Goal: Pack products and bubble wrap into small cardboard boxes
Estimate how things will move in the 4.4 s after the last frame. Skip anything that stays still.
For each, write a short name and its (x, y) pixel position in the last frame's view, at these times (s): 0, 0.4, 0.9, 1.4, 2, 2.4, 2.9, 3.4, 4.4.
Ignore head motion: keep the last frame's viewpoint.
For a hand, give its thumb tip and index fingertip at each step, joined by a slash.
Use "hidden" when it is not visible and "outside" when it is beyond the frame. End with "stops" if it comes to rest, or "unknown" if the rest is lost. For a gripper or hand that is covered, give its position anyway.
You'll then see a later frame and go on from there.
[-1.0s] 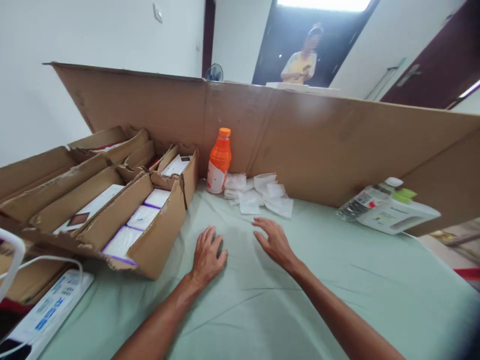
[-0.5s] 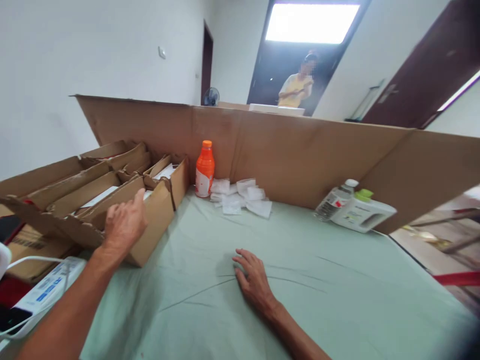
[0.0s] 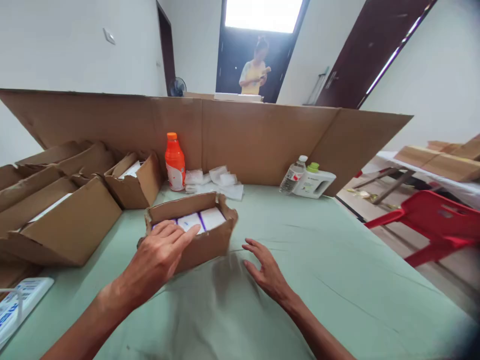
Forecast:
cardboard box with purple-and-white packs: (191, 232) (205, 237) (206, 216) (195, 212) (202, 210) (207, 207) (208, 207) (210, 200) (209, 200)
bubble wrap sheet: (232, 191) (232, 191) (232, 191) (232, 191) (236, 190) (260, 222) (229, 276) (231, 274) (209, 283)
left hand: (175, 244)/(197, 227) (171, 261)/(156, 237) (193, 231)/(182, 221) (189, 230)/(179, 223) (192, 230)/(183, 222) (193, 228)/(183, 215) (183, 251)/(173, 232) (190, 218)/(176, 204) (181, 256)/(178, 249)
right hand: (247, 262)/(242, 248) (241, 275)/(240, 250) (235, 240)/(234, 225) (234, 242)/(230, 220) (242, 182)/(239, 181) (273, 235)/(270, 235) (249, 266)/(244, 261) (239, 219)/(236, 212) (252, 265)/(248, 266)

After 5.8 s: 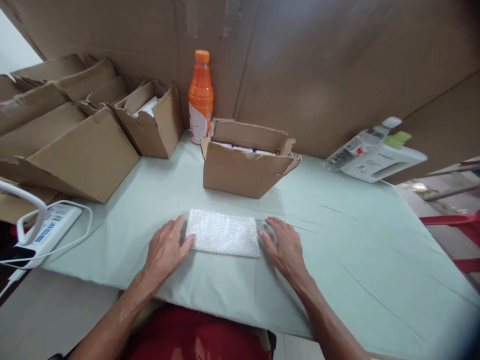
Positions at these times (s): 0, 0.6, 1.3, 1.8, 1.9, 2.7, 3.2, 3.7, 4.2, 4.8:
bubble wrap sheet: (223, 233) (217, 253) (216, 241) (215, 235) (215, 234) (218, 241) (213, 247) (219, 255) (237, 242) (260, 139)
left hand: (188, 234)/(186, 218) (201, 212)/(215, 204) (203, 256)/(206, 234) (203, 250)/(205, 232) (203, 252)/(204, 231) (202, 239)/(208, 227) (206, 249)/(199, 225) (214, 258)/(205, 226) (222, 243)/(232, 210) (216, 171)/(235, 152)
right hand: (260, 230)/(261, 222) (229, 290)/(221, 272) (241, 282)/(238, 260) (217, 269)/(209, 253) (218, 265)/(209, 253) (220, 242)/(223, 223) (224, 251)/(231, 248) (226, 252)/(231, 246) (256, 240)/(254, 236) (273, 136)/(277, 130)

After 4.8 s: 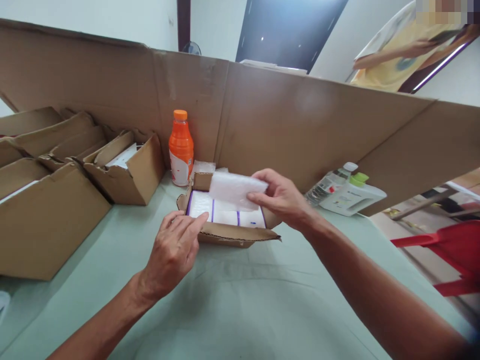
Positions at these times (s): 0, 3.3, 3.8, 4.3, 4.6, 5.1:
cardboard box with purple-and-white packs: (227, 215) (234, 199) stops
bubble wrap sheet: (237, 190) hidden (171, 322) (205, 317) (195, 322) (199, 322)

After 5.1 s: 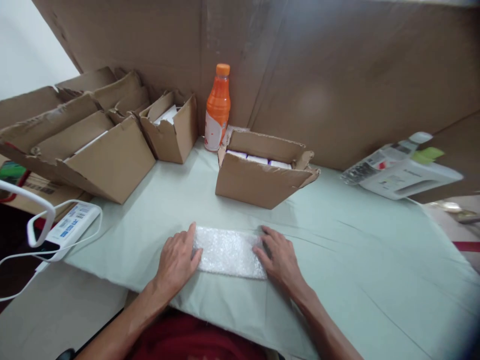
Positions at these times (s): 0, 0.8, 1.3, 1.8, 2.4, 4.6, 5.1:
cardboard box with purple-and-white packs: (263, 171) (263, 171) (263, 171) (263, 171) (251, 177) outside outside
bubble wrap sheet: (229, 252) (276, 139) (263, 163) (267, 161) (263, 161) hidden hidden
left hand: (194, 246)/(194, 225) (240, 131)/(251, 103) (242, 156)/(241, 150) (272, 150)/(246, 165) (227, 176)/(222, 160) (259, 252)/(271, 239) (259, 253)/(270, 240)
right hand: (257, 246)/(258, 242) (318, 134)/(315, 133) (294, 162)/(292, 165) unknown

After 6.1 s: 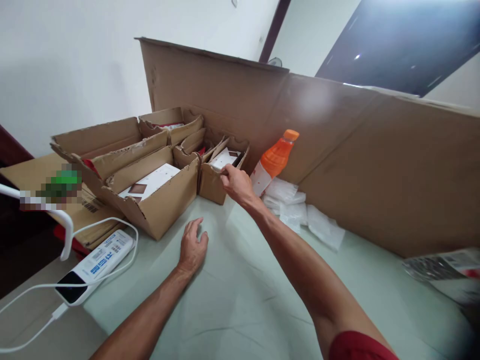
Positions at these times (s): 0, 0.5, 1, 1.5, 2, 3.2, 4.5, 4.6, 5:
cardboard box with white product carton: (223, 170) (286, 262) (296, 269) (286, 256) (298, 259) (327, 276) stops
bubble wrap sheet: (325, 228) (325, 228) (325, 228) (335, 236) (402, 347) outside outside outside outside
right hand: (223, 177)/(221, 170) (370, 303)/(358, 281) (344, 345)/(330, 301) (351, 251)/(357, 261) outside outside/(358, 352) outside outside outside

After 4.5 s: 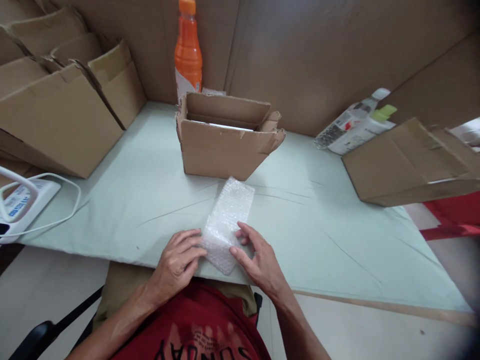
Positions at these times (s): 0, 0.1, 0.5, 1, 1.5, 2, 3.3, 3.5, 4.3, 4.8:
bubble wrap sheet: (227, 224) (227, 225) (226, 229) (231, 239) (228, 233) (229, 229) (225, 226) (223, 236) (222, 248) (248, 218)
left hand: (194, 252)/(207, 255) (195, 252)/(209, 256) (189, 277)/(204, 232) (204, 258)/(210, 230) (205, 249)/(209, 223) (205, 243)/(217, 225) (211, 246)/(217, 228) (207, 242)/(217, 227) (206, 239)/(210, 215) (193, 154)/(203, 121)
right hand: (233, 245)/(236, 224) (230, 247)/(233, 226) (233, 273)/(231, 271) (242, 232)/(241, 230) (236, 217)/(236, 216) (241, 210)/(241, 194) (235, 251)/(225, 243) (234, 243)/(228, 235) (227, 244)/(229, 230) (256, 213)/(253, 213)

